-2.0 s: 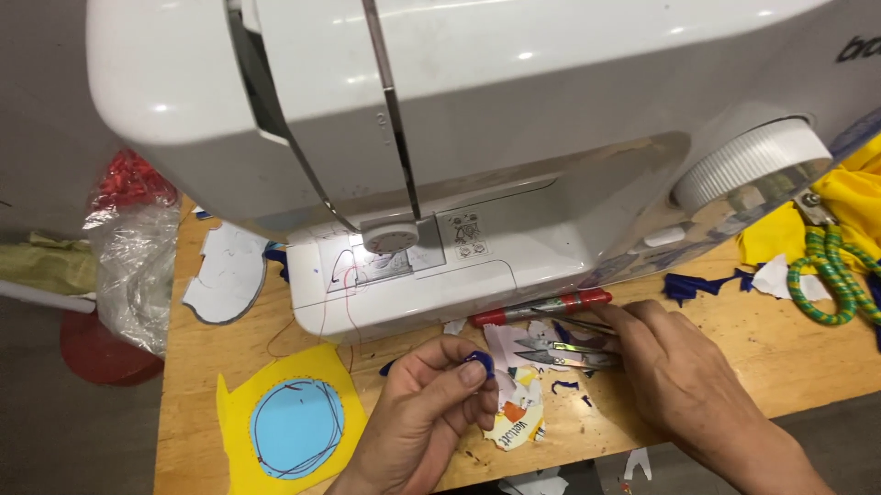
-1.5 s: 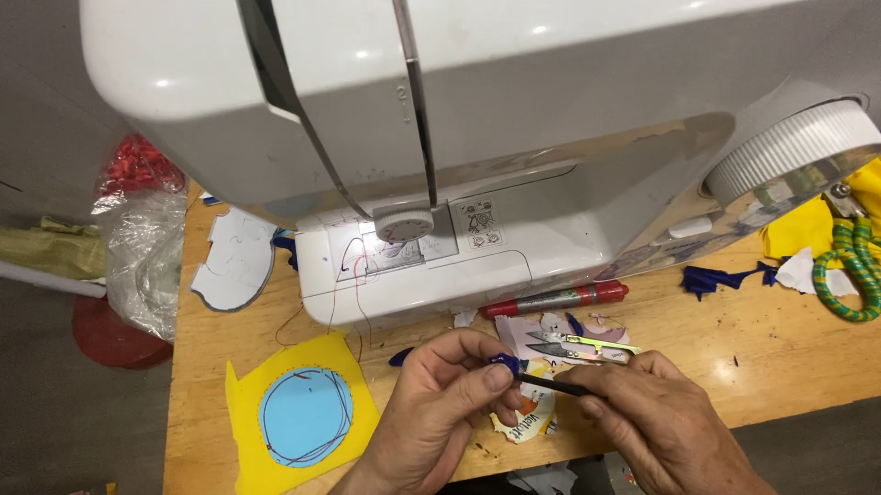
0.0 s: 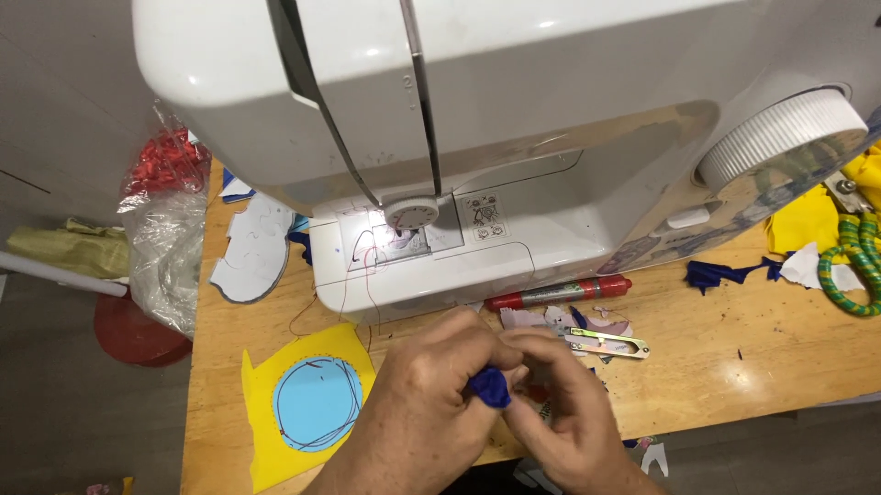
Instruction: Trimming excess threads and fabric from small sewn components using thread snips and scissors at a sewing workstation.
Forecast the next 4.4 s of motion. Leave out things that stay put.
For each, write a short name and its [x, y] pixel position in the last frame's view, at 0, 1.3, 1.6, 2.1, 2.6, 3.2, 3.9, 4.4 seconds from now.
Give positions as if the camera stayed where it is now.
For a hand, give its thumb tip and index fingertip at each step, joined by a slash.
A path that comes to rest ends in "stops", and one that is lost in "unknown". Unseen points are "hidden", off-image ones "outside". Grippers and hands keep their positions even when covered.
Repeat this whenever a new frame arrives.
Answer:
small dark blue sewn fabric piece: [490, 386] [495, 355] [492, 336] [511, 363] [620, 422] [615, 403] [617, 396] [623, 423]
left hand: [503, 370]/[517, 373] [494, 365]/[500, 342] [494, 356]/[492, 342] [501, 379]/[503, 373] [579, 413]/[598, 415] [580, 401]/[588, 395] [597, 408]/[600, 386] [606, 427]/[607, 419]
right hand: [510, 390]/[503, 357] [529, 385]/[500, 346] [530, 388]/[512, 334] [529, 383]/[516, 362] [644, 429]/[630, 399] [631, 408]/[616, 392] [631, 403]/[615, 391] [632, 430]/[615, 412]

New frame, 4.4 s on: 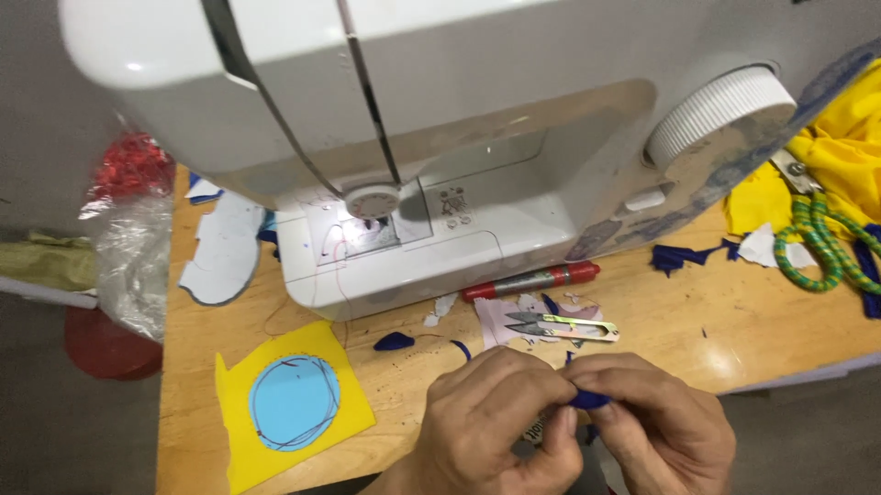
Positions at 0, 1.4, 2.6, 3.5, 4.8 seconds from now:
small dark blue sewn fabric piece: [589, 399] [577, 373] [594, 352] [556, 329] [531, 345]
left hand: [570, 401]/[573, 394] [596, 386]/[583, 344] [569, 375]/[570, 344] [541, 337]/[548, 322] [512, 354]/[502, 349]
right hand: [600, 406]/[584, 390] [579, 385]/[570, 365] [582, 363]/[571, 350] [561, 346]/[539, 337] [552, 383]/[536, 348]

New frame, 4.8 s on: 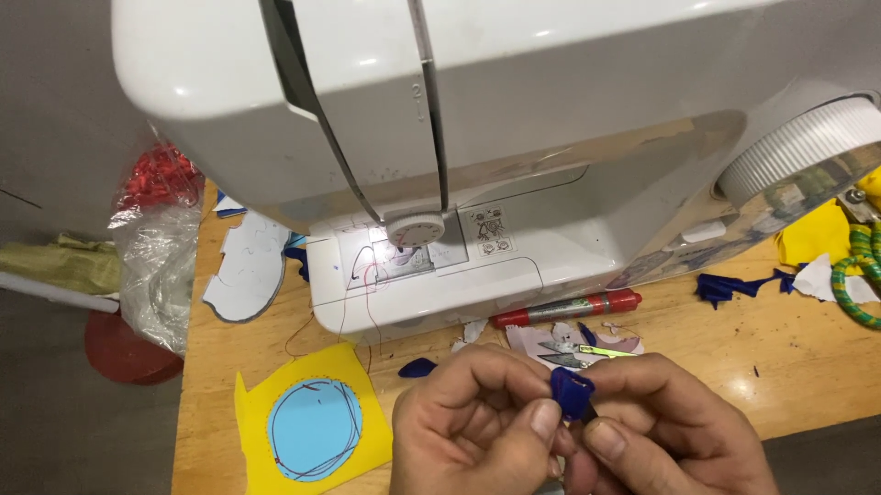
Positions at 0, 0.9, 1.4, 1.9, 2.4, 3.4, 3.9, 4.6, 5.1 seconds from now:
small dark blue sewn fabric piece: [571, 393] [584, 403] [574, 407] [590, 404] [578, 389] [588, 390] [575, 403] [582, 413] [596, 433]
thin black stick tool: [592, 415] [691, 386] [671, 396] [678, 393] [705, 410] [731, 430] [696, 412] [682, 408] [670, 390]
left hand: [555, 407]/[544, 403] [566, 419]/[556, 417] [570, 418]/[556, 419] [572, 404]/[567, 405] [560, 394]/[565, 392] [562, 413]/[574, 398] [567, 422]/[558, 422] [566, 407]/[564, 408] [577, 412]/[577, 423]
right hand: [592, 433]/[573, 392] [622, 416]/[611, 392] [589, 415]/[593, 399] [611, 400]/[617, 407] [590, 400]/[605, 388] [603, 402]/[611, 389] [588, 424]/[588, 397] [598, 429]/[615, 403] [624, 413]/[614, 411]

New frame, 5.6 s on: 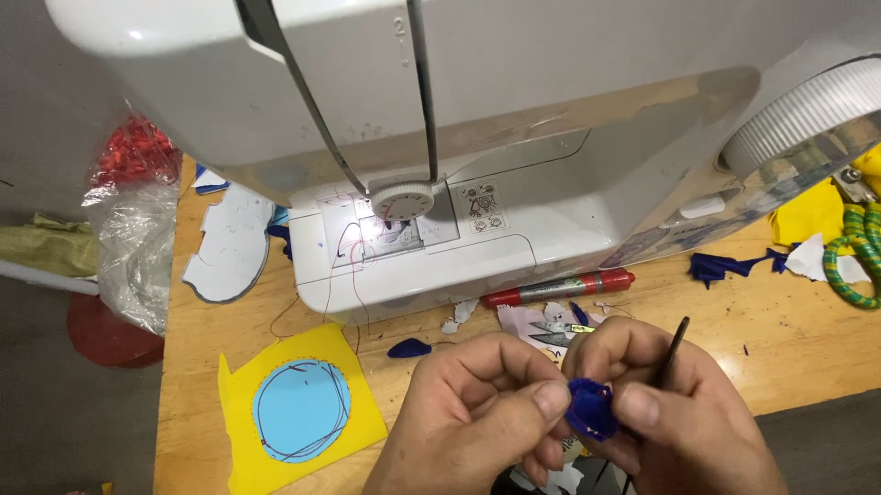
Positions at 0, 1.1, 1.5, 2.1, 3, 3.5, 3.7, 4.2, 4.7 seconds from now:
small dark blue sewn fabric piece: [591, 408] [573, 368] [561, 373] [555, 366] [575, 363] [569, 377] [555, 365] [530, 345] [528, 350]
thin black stick tool: [663, 368] [664, 370] [690, 390] [667, 378] [643, 360] [635, 378] [632, 380] [589, 375] [553, 370]
left hand: [565, 391]/[564, 403] [568, 390]/[556, 364] [555, 384]/[546, 380] [545, 364]/[541, 371] [559, 380]/[549, 372] [569, 395]/[553, 380] [551, 381]/[533, 372] [520, 365]/[509, 357] [514, 367]/[517, 376]
right hand: [620, 397]/[592, 394] [588, 372]/[593, 369] [577, 389]/[571, 375] [573, 379]/[570, 372] [591, 364]/[590, 367] [585, 384]/[582, 382] [577, 376]/[582, 379] [613, 395]/[542, 333] [570, 397]/[538, 344]

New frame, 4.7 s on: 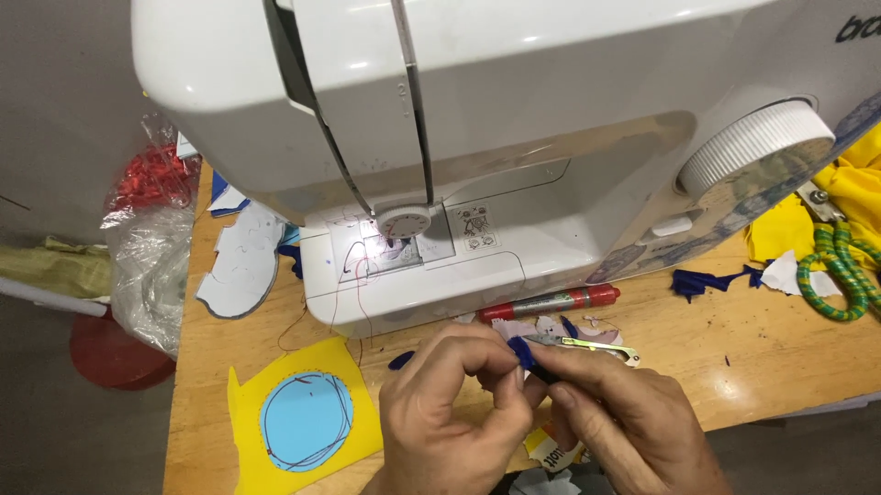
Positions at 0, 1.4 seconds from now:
small dark blue sewn fabric piece: [522, 353] [535, 369]
left hand: [509, 368]/[511, 374] [550, 366]/[532, 366]
right hand: [561, 398]/[531, 350] [548, 386]/[548, 371]

